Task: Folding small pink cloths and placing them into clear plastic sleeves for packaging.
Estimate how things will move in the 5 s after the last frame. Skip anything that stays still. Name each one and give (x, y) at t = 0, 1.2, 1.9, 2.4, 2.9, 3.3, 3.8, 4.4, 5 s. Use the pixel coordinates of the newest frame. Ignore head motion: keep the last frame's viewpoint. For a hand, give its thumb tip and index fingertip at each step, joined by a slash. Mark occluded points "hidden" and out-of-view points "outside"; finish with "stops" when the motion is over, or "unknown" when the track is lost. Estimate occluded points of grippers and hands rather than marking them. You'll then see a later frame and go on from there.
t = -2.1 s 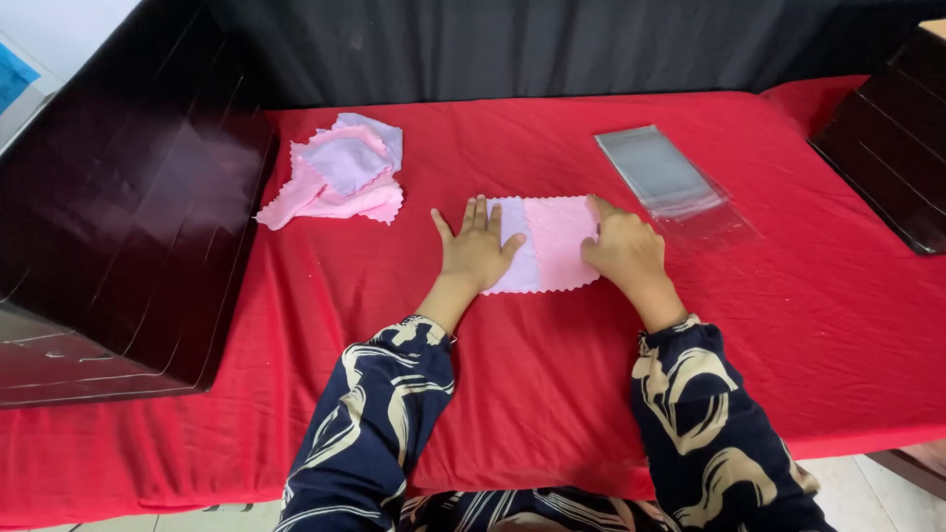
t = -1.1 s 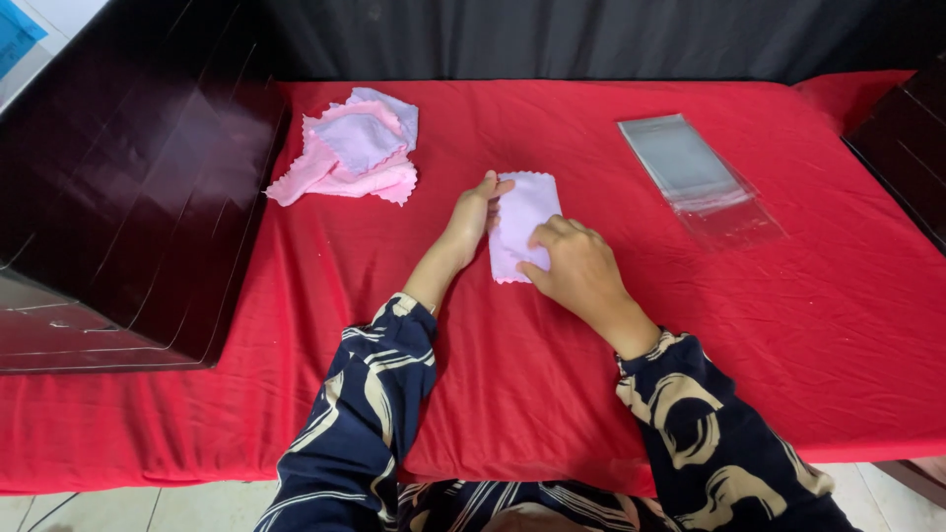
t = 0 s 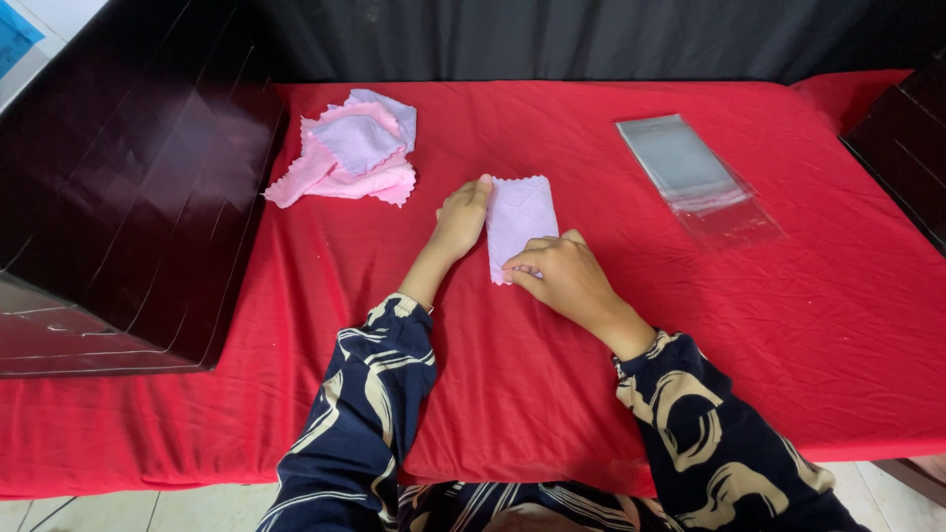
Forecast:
left hand: (485, 173)/(491, 185) (547, 253)/(522, 214) (561, 268)/(516, 212) (524, 230)/(509, 198) (525, 271)/(499, 203) (517, 224)/(517, 194) (505, 234)/(510, 203) (513, 267)/(513, 253) (501, 278)/(503, 262)
right hand: (512, 278)/(507, 274) (544, 250)/(523, 219) (534, 225)/(531, 203) (558, 216)/(564, 189) (534, 235)/(536, 205) (538, 220)/(537, 190) (561, 217)/(564, 191) (544, 241)/(529, 217) (569, 240)/(544, 249)

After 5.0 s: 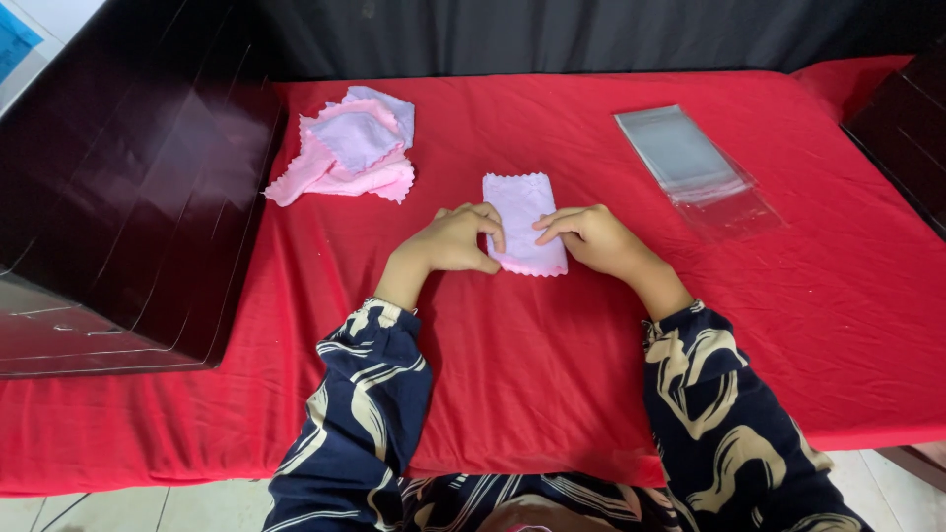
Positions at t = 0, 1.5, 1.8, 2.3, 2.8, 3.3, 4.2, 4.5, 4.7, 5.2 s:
left hand: (498, 273)/(500, 256) (489, 216)/(485, 198) (510, 255)/(506, 245) (506, 225)/(502, 197) (498, 222)/(497, 195) (499, 216)/(486, 202) (481, 208)/(501, 214) (522, 225)/(520, 196) stops
right hand: (565, 233)/(541, 243) (552, 205)/(559, 200) (555, 202)/(570, 196) (543, 225)/(535, 201) (541, 226)/(542, 204) (544, 215)/(557, 210) (573, 210)/(547, 208) (535, 230)/(520, 197) (527, 238)/(521, 206) (527, 237)/(522, 208)

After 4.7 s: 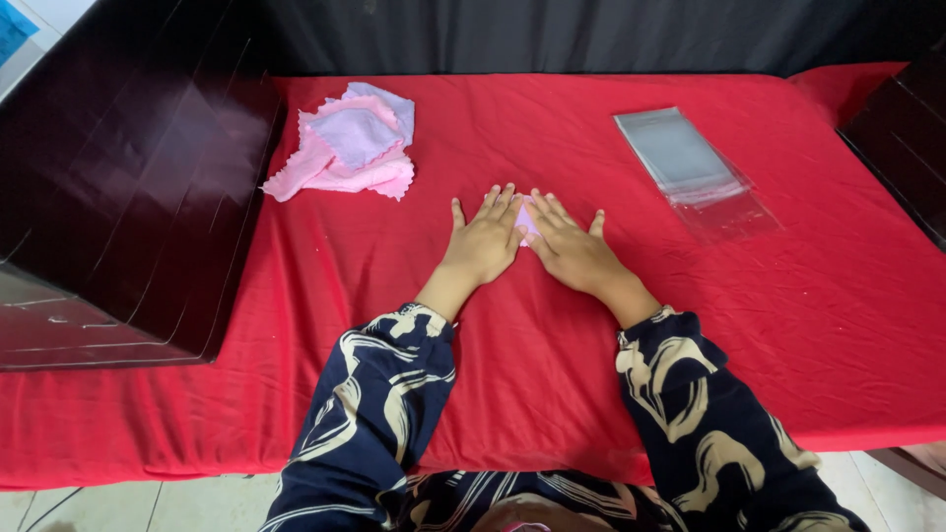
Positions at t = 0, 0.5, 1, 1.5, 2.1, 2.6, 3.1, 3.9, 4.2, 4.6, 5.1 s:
clear plastic sleeve: hidden hidden hidden (682, 166) (662, 147) (490, 152) (460, 175) (511, 171) (516, 152) (473, 175) (460, 202)
left hand: (522, 227)/(520, 200) (521, 229)/(521, 202) (520, 228)/(517, 203) (521, 230)/(516, 204) (522, 230)/(516, 203) (503, 181)/(462, 159) (469, 192)/(432, 162) (463, 148)/(475, 136) (486, 162)/(428, 145) (438, 184)/(380, 150) (437, 204)/(416, 165)
right hand: (529, 237)/(523, 206) (529, 236)/(523, 207) (574, 200)/(575, 188) (650, 187)/(667, 180) (640, 183)/(663, 173) (514, 240)/(509, 204) (520, 251)/(521, 213) (538, 200)/(528, 191) (555, 193)/(541, 180) (570, 183)/(562, 175) (541, 219)/(560, 207)

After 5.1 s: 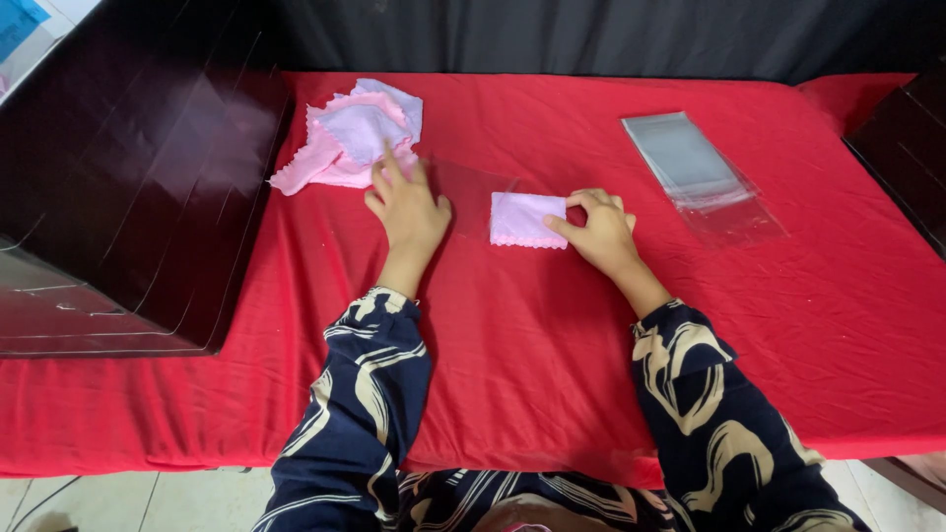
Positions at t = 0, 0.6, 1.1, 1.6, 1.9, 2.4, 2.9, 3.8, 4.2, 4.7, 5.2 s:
pink and lavender cloth: (528, 220) (586, 196) (566, 173) (524, 234) (520, 248) (524, 223) (520, 218) (532, 210) (530, 212) (526, 202) (532, 196)
clear plastic sleeve: (466, 199) (466, 197) (494, 195) (491, 179) (492, 178) (491, 171) (491, 171) (531, 173) (520, 174) (522, 179) (531, 195)
left hand: (442, 202)/(423, 162) (481, 206)/(460, 202) (498, 222)/(495, 204) (491, 214)/(493, 211) (489, 203)/(491, 201) (493, 203)/(495, 200) (498, 218)/(500, 198) (495, 218)/(497, 217) (491, 218)/(490, 215) (491, 219)/(501, 192) (503, 242)/(511, 180)
right hand: (546, 219)/(565, 207) (601, 188)/(601, 179) (575, 199)/(588, 183) (552, 251)/(515, 228) (554, 261)/(513, 243) (549, 234)/(531, 214) (546, 231)/(529, 212) (549, 224)/(545, 210) (540, 244)/(539, 216) (532, 234)/(539, 213) (537, 224)/(551, 194)

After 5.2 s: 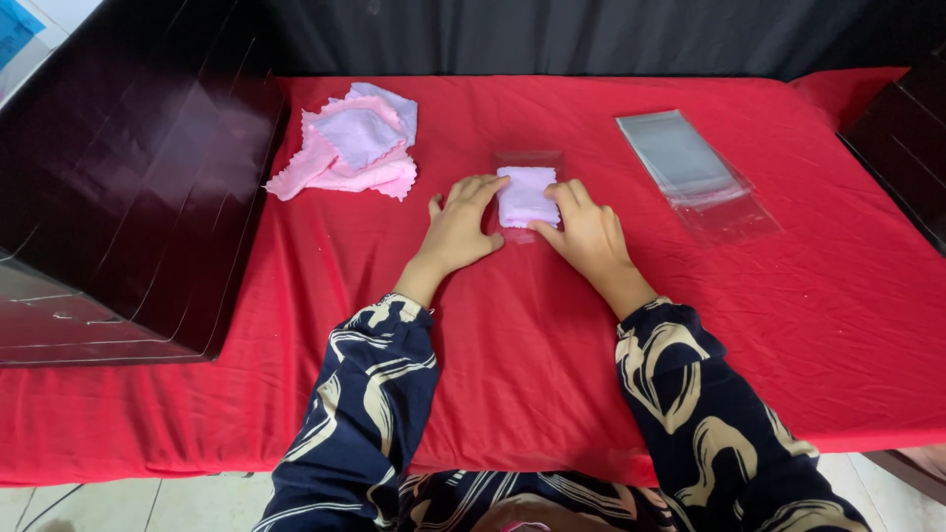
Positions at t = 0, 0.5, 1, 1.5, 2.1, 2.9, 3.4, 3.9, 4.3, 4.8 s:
pink and lavender cloth: (528, 197) (514, 187) (511, 188) (515, 185) (528, 236) (536, 240) (532, 220) (248, 181) outside outside
clear plastic sleeve: (528, 195) (516, 198) (515, 203) (520, 198) (528, 217) (539, 215) (538, 197) (253, 161) outside outside
left hand: (500, 242)/(508, 181) (502, 254)/(523, 207) (486, 231)/(511, 203) (496, 217)/(500, 215) (490, 171)/(484, 149) (497, 177)/(497, 187) (530, 201)/(535, 178) unknown
right hand: (534, 224)/(547, 194) (532, 215)/(551, 199) (535, 230)/(550, 191) (562, 216)/(560, 210) (580, 173)/(555, 195) (593, 166)/(575, 198) (617, 169)/(584, 179) (619, 171)/(588, 179) (610, 175)/(582, 183) (605, 173)/(576, 182)

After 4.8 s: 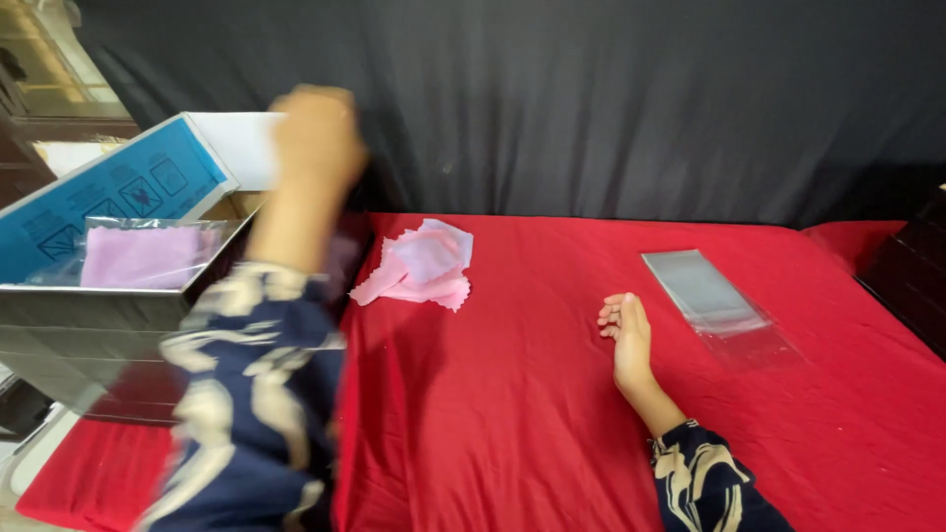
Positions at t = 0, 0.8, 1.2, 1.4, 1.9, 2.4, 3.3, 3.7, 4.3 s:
pink and lavender cloth: (424, 257) (434, 251) (563, 251) (584, 324) (543, 390) (546, 356) stops
left hand: (344, 143)/(335, 131) (449, 198)/(444, 193) (585, 206)/(577, 200) (556, 221)/(545, 213) (471, 331)/(494, 317) (483, 326)/(478, 305) (549, 362)/(546, 338) (497, 330)/(483, 310) (530, 348)/(530, 326)
right hand: (631, 298)/(607, 304) (625, 295)/(608, 300) (568, 314)/(635, 263) (593, 317)/(590, 314) (618, 376)/(610, 343) (603, 352)/(601, 321) (551, 359)/(547, 332) (603, 328)/(621, 311) (560, 344)/(561, 322)

